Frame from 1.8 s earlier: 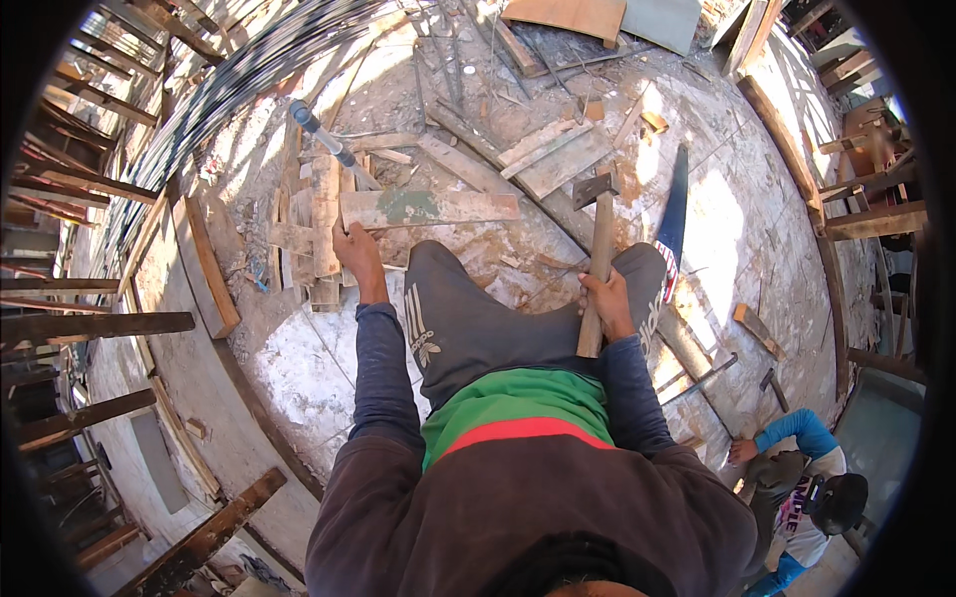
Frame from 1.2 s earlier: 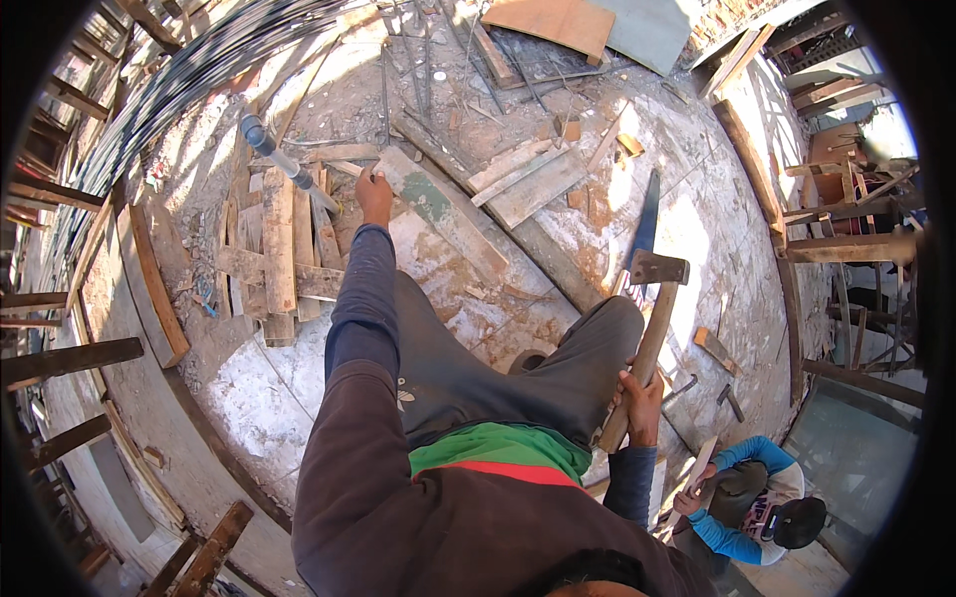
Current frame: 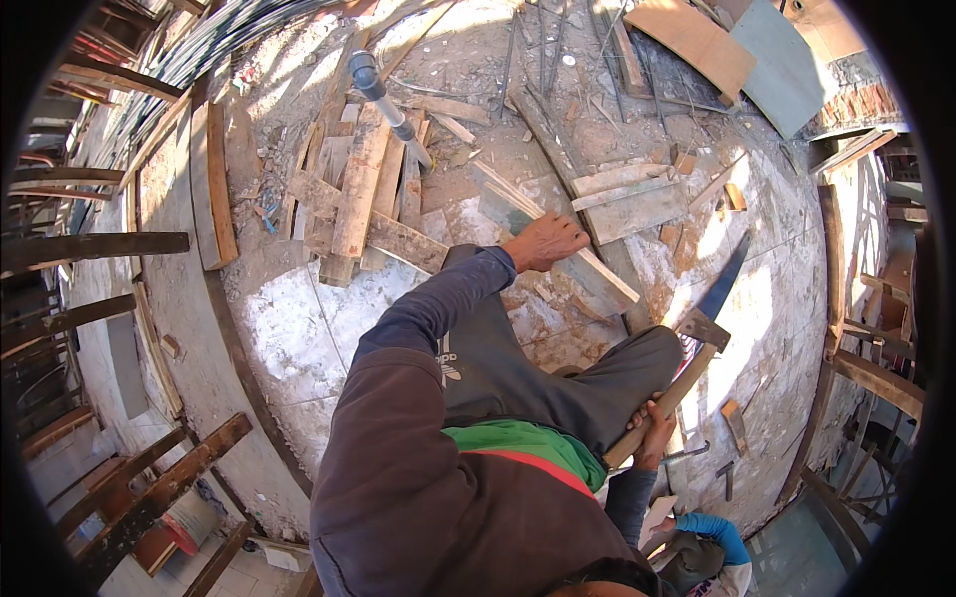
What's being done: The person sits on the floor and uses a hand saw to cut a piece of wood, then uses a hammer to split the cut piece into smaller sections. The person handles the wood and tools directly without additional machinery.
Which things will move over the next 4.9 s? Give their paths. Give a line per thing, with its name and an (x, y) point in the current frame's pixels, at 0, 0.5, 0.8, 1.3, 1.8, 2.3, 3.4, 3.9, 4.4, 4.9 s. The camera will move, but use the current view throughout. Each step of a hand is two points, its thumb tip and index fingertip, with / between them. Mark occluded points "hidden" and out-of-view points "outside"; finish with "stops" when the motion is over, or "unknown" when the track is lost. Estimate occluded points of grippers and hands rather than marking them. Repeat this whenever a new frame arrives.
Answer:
hatchet with wooden handle: (672, 385) (667, 356) (671, 357) (671, 364) (669, 367) (670, 369) (670, 373) (667, 381) (670, 391) (661, 394)
plank with green paint patch: (553, 243) (379, 300) (316, 237) (328, 203) (358, 213) stops
brown weathered plank: (373, 224) (373, 224) (373, 224) (373, 224) (394, 244) (394, 241) (461, 358) (309, 263) (404, 217) (404, 217)
left hand: (555, 252)/(576, 237) (401, 292)/(362, 273) (336, 227)/(301, 221) (335, 184)/(306, 175) (407, 255)/(429, 227) (427, 252)/(450, 220) (383, 348)/(370, 288) (329, 300)/(301, 269) (391, 289)/(416, 267) (568, 219)/(557, 220)
right hand: (651, 403)/(656, 396) (653, 371)/(654, 364) (654, 371)/(656, 363) (656, 376)/(657, 368) (655, 377)/(656, 369) (657, 377)/(658, 368) (657, 379)/(658, 370) (657, 386)/(658, 377) (655, 398)/(656, 390) (634, 407)/(640, 402)

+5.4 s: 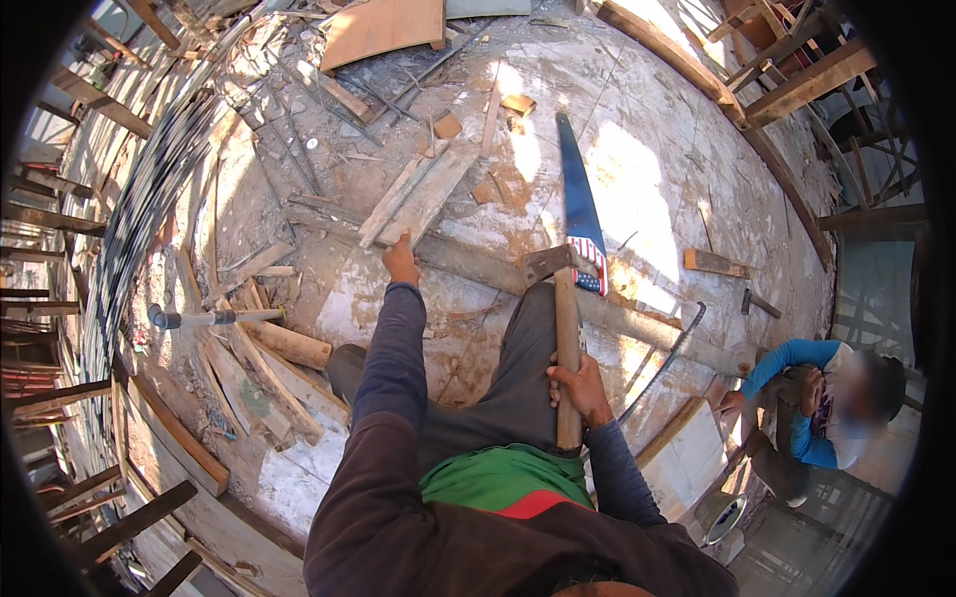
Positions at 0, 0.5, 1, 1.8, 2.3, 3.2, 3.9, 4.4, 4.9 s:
hatchet with wooden handle: (566, 340) (562, 322) (554, 313) (554, 311) (561, 306) (385, 279) (462, 333) (374, 284) (322, 203)
wide grey wooden board: (430, 194) (345, 185) (325, 243) (345, 270) (320, 261) (315, 281) (359, 330) (312, 289) (311, 277)
left hand: (407, 233)/(400, 236) (296, 208)/(270, 201) (267, 256)/(243, 245) (273, 268)/(269, 250) (275, 274)/(263, 261) (288, 283)/(274, 274) (366, 373)/(353, 360) (290, 296)/(275, 282) (286, 282)/(273, 270)
right hand: (550, 372)/(555, 360) (549, 344)/(553, 341) (537, 335)/(540, 333) (537, 334)/(541, 329) (547, 326)/(550, 320) (403, 332)/(411, 300) (470, 381)/(470, 357) (393, 329)/(398, 296) (332, 294)/(338, 259)

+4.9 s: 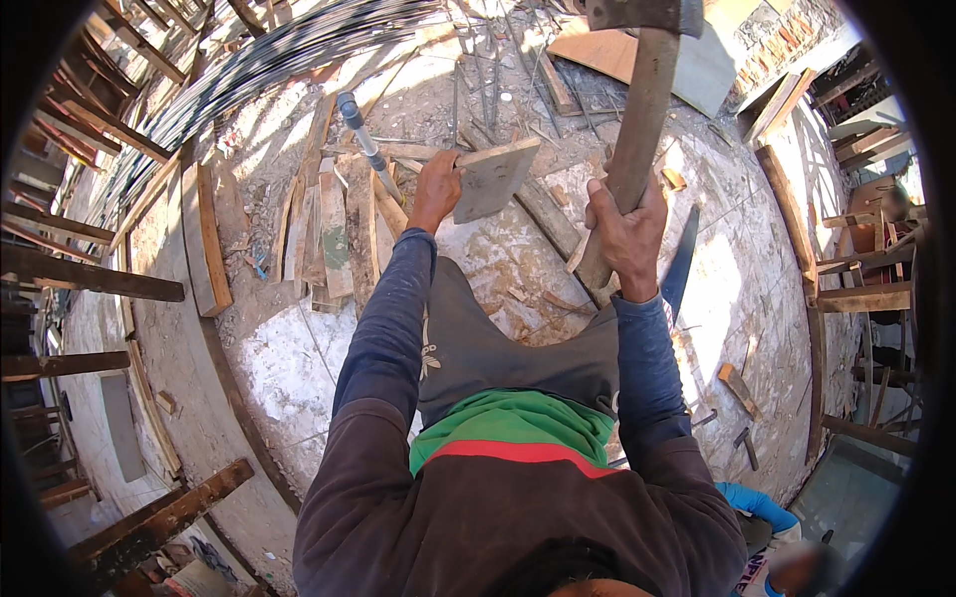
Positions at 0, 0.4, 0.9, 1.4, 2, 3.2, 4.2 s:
hatchet with wooden handle: (635, 134) (559, 213) (562, 203) (646, 310) (662, 334) (597, 237) (593, 243)
wide grey wooden board: (494, 179) (493, 188) (501, 171) (526, 264) (521, 279) (531, 239) (508, 201)
left hand: (461, 170)/(457, 153) (471, 177)/(468, 160) (468, 163)/(466, 146) (523, 301)/(532, 288) (507, 301)/(486, 277) (535, 274)/(528, 269) (471, 187)/(469, 170)
right hand: (593, 187)/(606, 171) (547, 252)/(553, 233) (553, 249)/(562, 234) (651, 338)/(639, 318) (659, 362)/(650, 336) (573, 273)/(600, 253) (579, 282)/(598, 258)

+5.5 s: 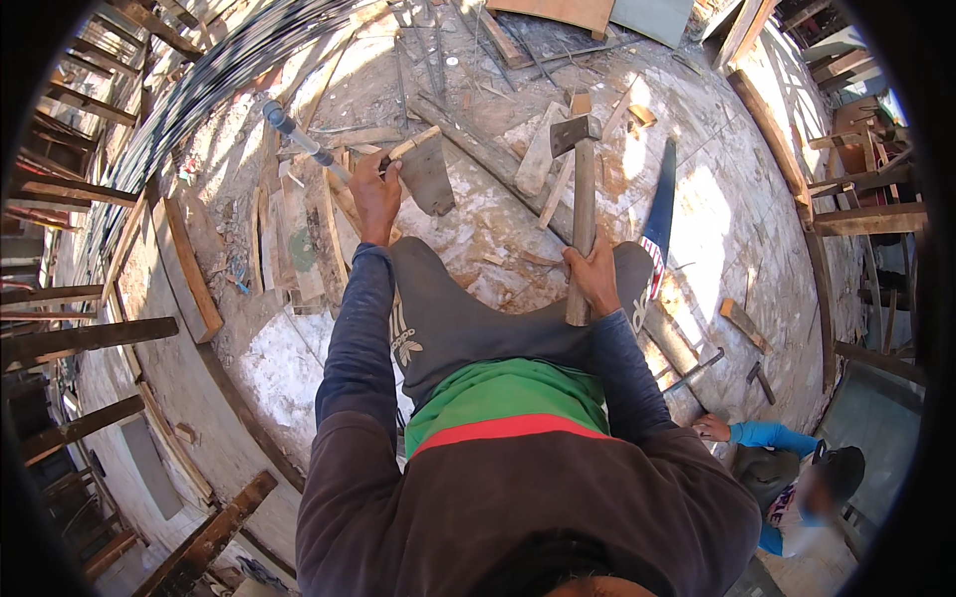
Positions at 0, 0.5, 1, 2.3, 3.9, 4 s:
hatchet with wooden handle: (583, 209) (533, 214) (504, 194) (621, 216) (616, 249) (617, 249)
wide grey wooden board: (423, 170) (442, 163) (444, 164) (340, 258) (465, 185) (470, 191)
split grey board piece: (541, 149) (541, 149) (541, 149) (541, 149) (512, 154) (514, 162)
left hand: (399, 163)/(391, 153) (419, 149)/(414, 143) (427, 142)/(422, 137) (353, 249)/(343, 225) (472, 203)/(457, 192) (475, 211)/(462, 200)
right hand: (567, 249)/(579, 234) (531, 258)/(542, 236) (511, 241)/(526, 210) (601, 244)/(614, 232) (610, 264)/(610, 264) (610, 263)/(610, 264)

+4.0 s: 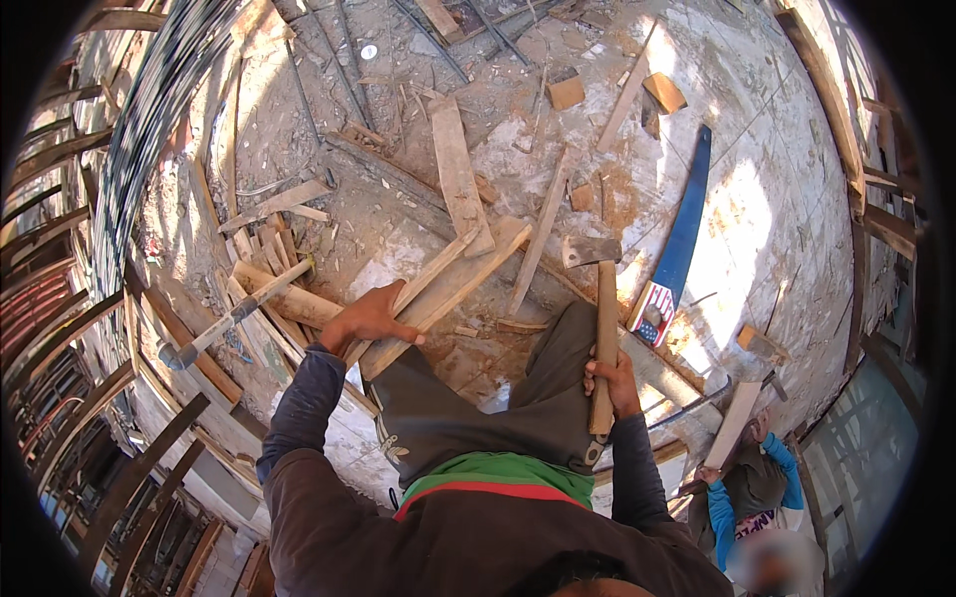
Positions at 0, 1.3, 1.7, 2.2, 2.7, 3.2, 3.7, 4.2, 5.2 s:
hatchet with wooden handle: (605, 336) (606, 329) (600, 321) (600, 313) (599, 323) (591, 329) (596, 329) (609, 325) (604, 347)
wide grey wooden board: (414, 293) (459, 247) (378, 383) (289, 399) (291, 430) (358, 399) (362, 397) (435, 348) hidden
split grey board piece: (448, 294) (487, 208) (395, 337) (279, 370) stops
split grey board piece: (460, 175) (480, 196) (394, 345) (271, 371) (284, 356) stops
left hand: (419, 341)/(410, 292) (480, 239)/(478, 225) (399, 394)/(387, 348) (284, 392)/(277, 376) (258, 423)/(279, 414) (338, 394)/(338, 371) (352, 401)/(352, 370) (433, 350)/(441, 334) (408, 374)/(403, 341)
right hand: (590, 365)/(594, 353) (589, 345)/(590, 337) (591, 329)/(589, 323) (591, 318)/(591, 315) (591, 325)/(591, 321) (581, 330)/(579, 329) (581, 330)/(576, 332) (591, 328)/(589, 328) (576, 341)/(574, 340)

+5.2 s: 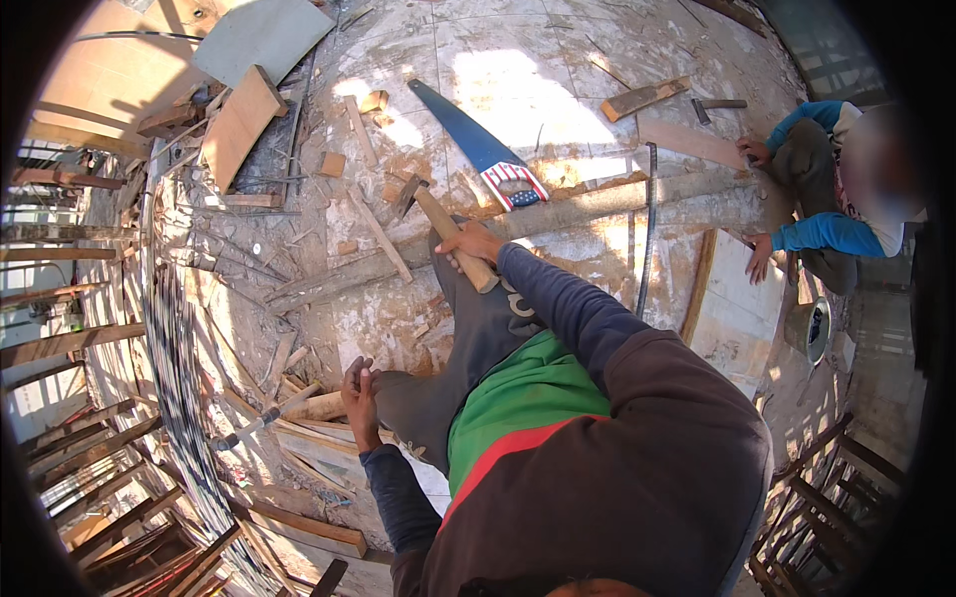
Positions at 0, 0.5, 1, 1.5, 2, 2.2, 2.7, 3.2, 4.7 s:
hatchet with wooden handle: (444, 228) (558, 213) (598, 242) (585, 236) (587, 233) (587, 233) (587, 233) (587, 233) hidden
thin wooden strip: (379, 233) (379, 233) (379, 233) (379, 233) (379, 233) (379, 233) (379, 233) (376, 230) (408, 211)
left hand: (364, 368)/(360, 358) (394, 392)/(391, 384) (402, 393)/(396, 385) (401, 399)/(398, 391) (439, 429)/(435, 411) (442, 426)/(435, 411) (459, 426)/(439, 410) (462, 426)/(441, 409) (446, 419)/(420, 407)
right hand: (438, 249)/(446, 252) (553, 230)/(557, 235) (585, 262)/(589, 267) (574, 271)/(597, 261) (473, 269)/(489, 233) (464, 275)/(480, 231) (443, 272)/(429, 234) (414, 286)/(408, 266) (430, 211)/(430, 205)

